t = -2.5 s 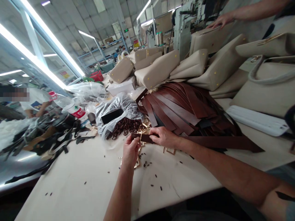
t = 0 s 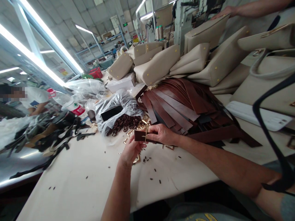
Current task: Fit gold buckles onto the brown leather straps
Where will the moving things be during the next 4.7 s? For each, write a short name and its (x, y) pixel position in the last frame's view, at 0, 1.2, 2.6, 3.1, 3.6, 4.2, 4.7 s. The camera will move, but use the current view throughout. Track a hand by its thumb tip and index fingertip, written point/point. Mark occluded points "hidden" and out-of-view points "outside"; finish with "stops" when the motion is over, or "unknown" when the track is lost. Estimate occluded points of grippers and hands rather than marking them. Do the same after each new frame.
brown leather strap: (141, 136) (146, 144) (146, 118) (145, 120) (143, 122) (140, 130) (141, 129)
gold buckle: (146, 136) (145, 149) (148, 124) (147, 124) (145, 126) hidden hidden
left hand: (141, 136)/(144, 132) (145, 148)/(146, 149) (148, 133)/(147, 133) (113, 150)/(119, 148) (125, 130)/(125, 129) (140, 133)/(138, 131) (141, 134)/(138, 132)
right hand: (144, 137)/(152, 139) (140, 115)/(128, 114) (146, 125)/(147, 127) (145, 127)/(147, 127) (145, 130)/(145, 130) (143, 134)/(144, 135) (143, 135)/(143, 134)

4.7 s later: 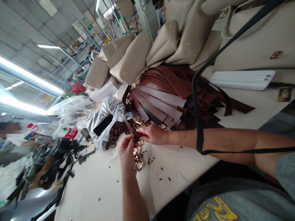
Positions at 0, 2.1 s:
brown leather strap: (135, 133) (128, 132)

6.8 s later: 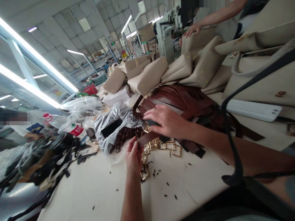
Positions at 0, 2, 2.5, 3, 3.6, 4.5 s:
small brown leather loop: hidden hidden (132, 141) (134, 142) (138, 144) (141, 143)
left hand: (137, 141)/(135, 138) (143, 169)/(143, 172) (131, 142)/(131, 143) (133, 143)/(133, 145) (139, 147)/(136, 150) (143, 147)/(138, 143)

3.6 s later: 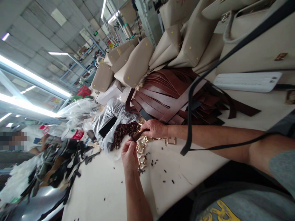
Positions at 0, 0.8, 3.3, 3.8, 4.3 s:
gold buckle: hidden hidden hidden (133, 142) (126, 140)
left hand: (134, 142)/(133, 145) (138, 141)/(134, 138) (130, 153)/(129, 153) (136, 147)/(137, 147) (124, 142)/(124, 141)

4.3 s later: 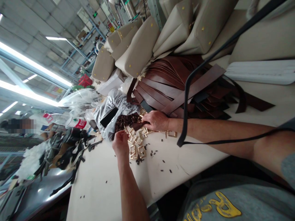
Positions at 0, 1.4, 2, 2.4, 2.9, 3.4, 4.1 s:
brown leather strap: (138, 126) (142, 124) (139, 127) (137, 131) (134, 132) stops
gold buckle: (126, 131) (139, 122) (140, 124) (138, 127) (139, 129) (140, 128) (141, 131)
left hand: (124, 132)/(124, 132) (138, 129)/(128, 123) (139, 130)/(137, 129) (135, 132)/(133, 131) (139, 130)/(137, 130) (136, 131)/(135, 129) (139, 131)/(137, 131)
right hand: (145, 125)/(144, 124) (143, 126)/(141, 123) (142, 129)/(141, 125) (142, 128)/(145, 129) (142, 129)/(143, 130) (143, 130)/(143, 132) (141, 130)/(144, 133)

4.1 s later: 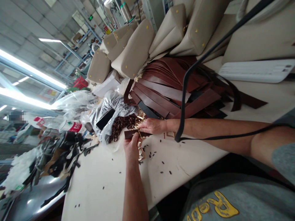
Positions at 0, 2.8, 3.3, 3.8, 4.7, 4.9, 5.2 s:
brown leather strap: (132, 134) (133, 133) (135, 134) (136, 139) (151, 143) (129, 128) (126, 126)
gold buckle: (139, 132) (139, 130) (137, 131) (140, 137) (150, 146) (134, 133) (128, 131)
left hand: (137, 133)/(135, 133) (136, 133)/(133, 132) (132, 134)/(132, 132) (134, 138)/(131, 133) (150, 148)/(152, 149) (136, 136)/(139, 135) (131, 134)/(133, 132)
right hand: (139, 131)/(143, 134) (141, 133)/(144, 134) (140, 132)/(143, 132) (140, 136)/(142, 137) (155, 136)/(152, 133) (120, 121)/(121, 120) (133, 131)/(137, 129)

